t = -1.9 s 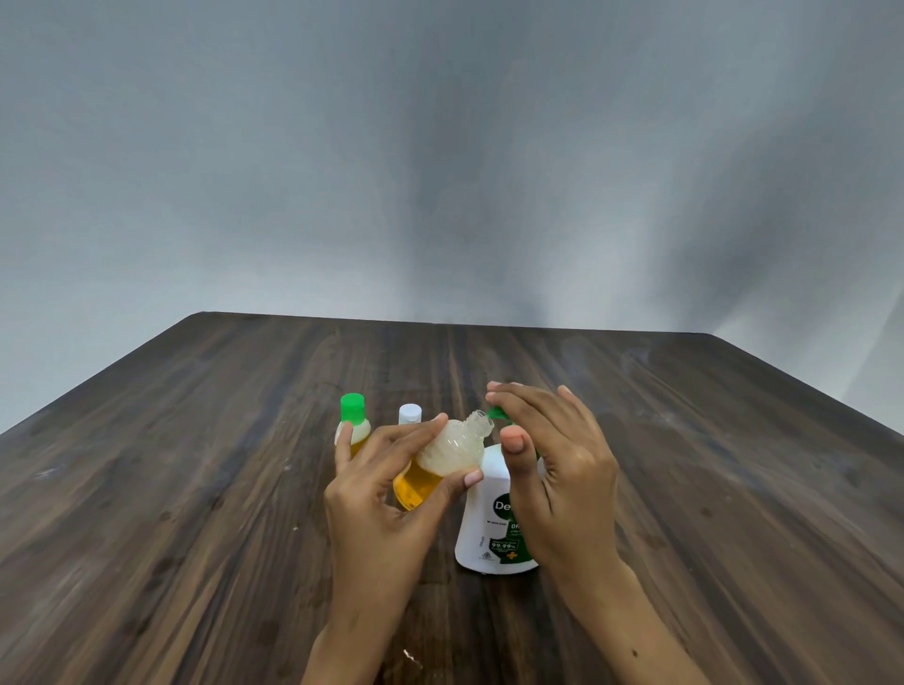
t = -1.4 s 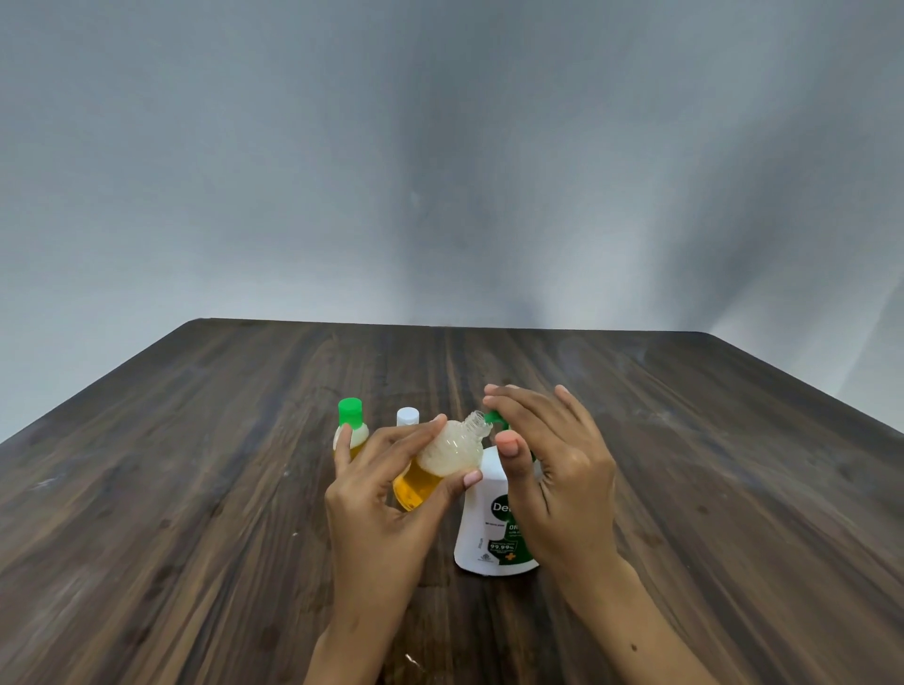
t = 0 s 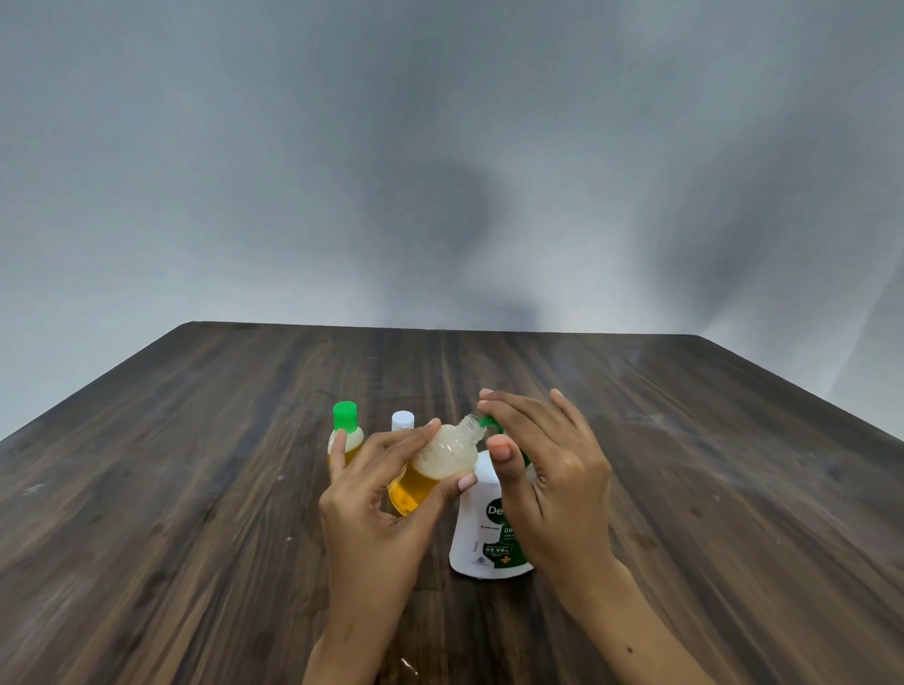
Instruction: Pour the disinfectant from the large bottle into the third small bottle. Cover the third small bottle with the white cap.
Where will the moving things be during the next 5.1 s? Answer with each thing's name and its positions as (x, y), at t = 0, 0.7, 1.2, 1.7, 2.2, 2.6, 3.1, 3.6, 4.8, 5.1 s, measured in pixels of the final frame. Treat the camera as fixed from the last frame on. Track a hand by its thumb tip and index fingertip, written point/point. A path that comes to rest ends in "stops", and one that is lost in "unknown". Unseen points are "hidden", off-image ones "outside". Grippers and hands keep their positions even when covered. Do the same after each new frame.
small round clear bottle of amber liquid: (436, 465) (436, 464) (438, 463) (437, 462) (434, 466) (435, 465) (422, 479) (402, 601) (431, 630) (429, 636)
small white bottle cap: hidden hidden hidden hidden hidden hidden (580, 589) (580, 589) (497, 587) (452, 570)
left hand: (480, 476)/(451, 421) (481, 474)/(451, 422) (484, 470)/(453, 412) (483, 474)/(455, 420) (478, 477)/(448, 422) (478, 477)/(447, 422) (453, 490)/(408, 425) (429, 608)/(401, 537) (462, 647)/(428, 592) (470, 662)/(427, 591)
right hand: (502, 422)/(481, 400) (500, 420)/(479, 400) (502, 414)/(480, 389) (497, 413)/(479, 392) (501, 423)/(478, 402) (503, 418)/(477, 398) (518, 401)/(492, 358) (581, 577)/(562, 542) (481, 617)/(496, 574) (444, 587)/(435, 551)

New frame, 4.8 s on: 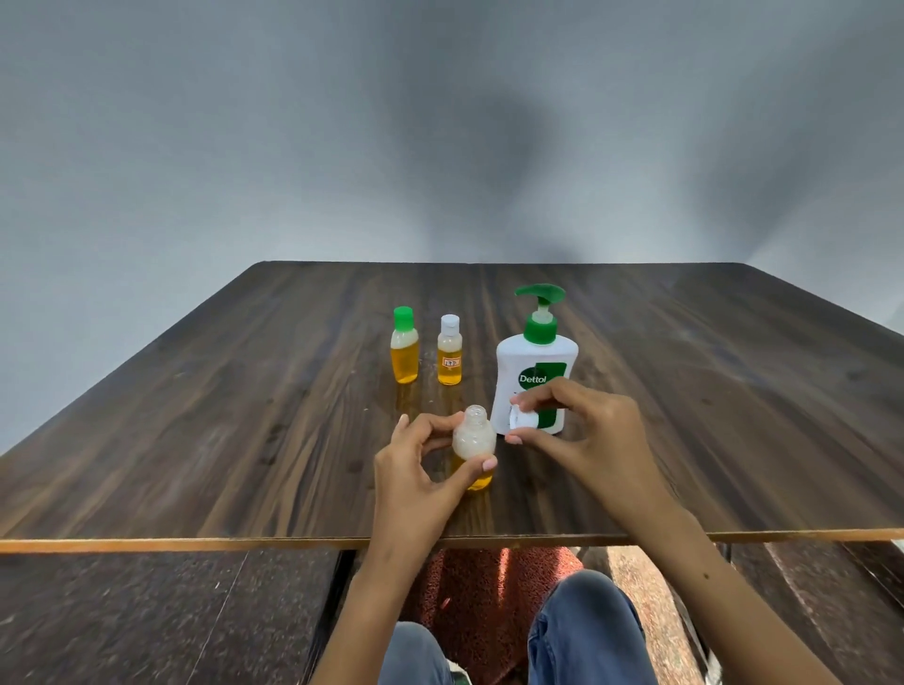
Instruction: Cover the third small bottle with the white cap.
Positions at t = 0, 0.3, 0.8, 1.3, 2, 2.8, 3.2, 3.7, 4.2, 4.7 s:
small white bottle cap: (523, 417) (490, 403) (475, 408) (473, 409) (473, 408) (471, 414) stops
right hand: (511, 437)/(522, 409) (484, 416)/(477, 392) (456, 419)/(464, 397) (472, 416)/(464, 394) (474, 411)/(459, 385) (476, 418)/(458, 390) (473, 416)/(465, 388) (456, 431)/(463, 391) (476, 417)/(449, 391) (479, 419)/(453, 381)

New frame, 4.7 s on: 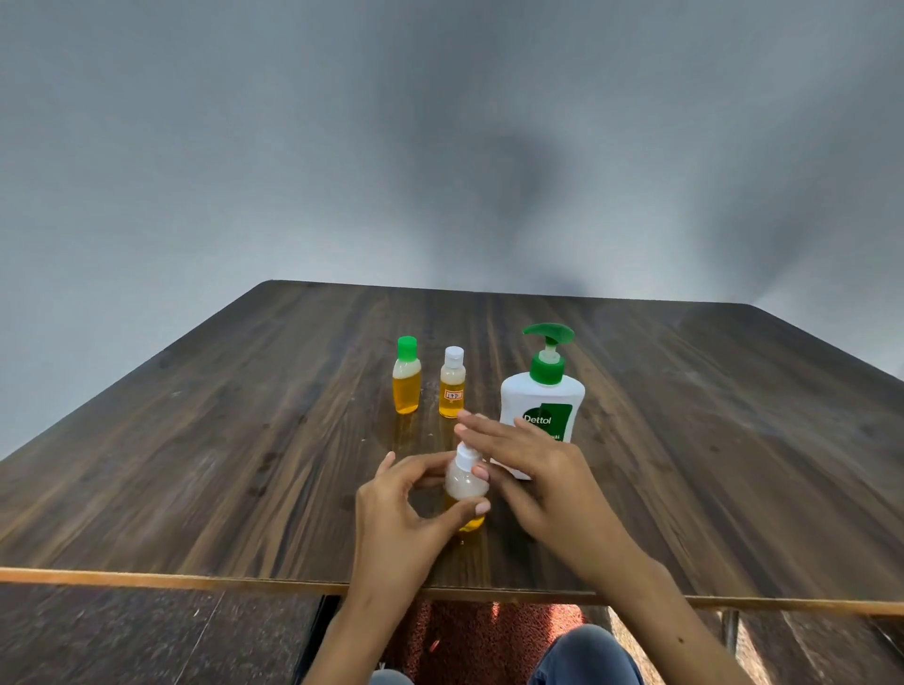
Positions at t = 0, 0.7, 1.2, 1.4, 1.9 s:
small round clear bottle of amber liquid: (466, 490) (366, 385) stops
small white bottle cap: (468, 455) (366, 353) stops
white Dettol bottle with green pump: (541, 415) (541, 415) (541, 415) (541, 415) (532, 397)
left hand: (500, 507)/(472, 457) (378, 392)/(357, 362) (437, 401)/(411, 368) (514, 439)/(488, 393) (519, 430)/(500, 379)
right hand: (480, 462)/(455, 421) (463, 461)/(453, 433) (552, 438)/(573, 391) (556, 446)/(592, 379) (543, 416)/(559, 360)

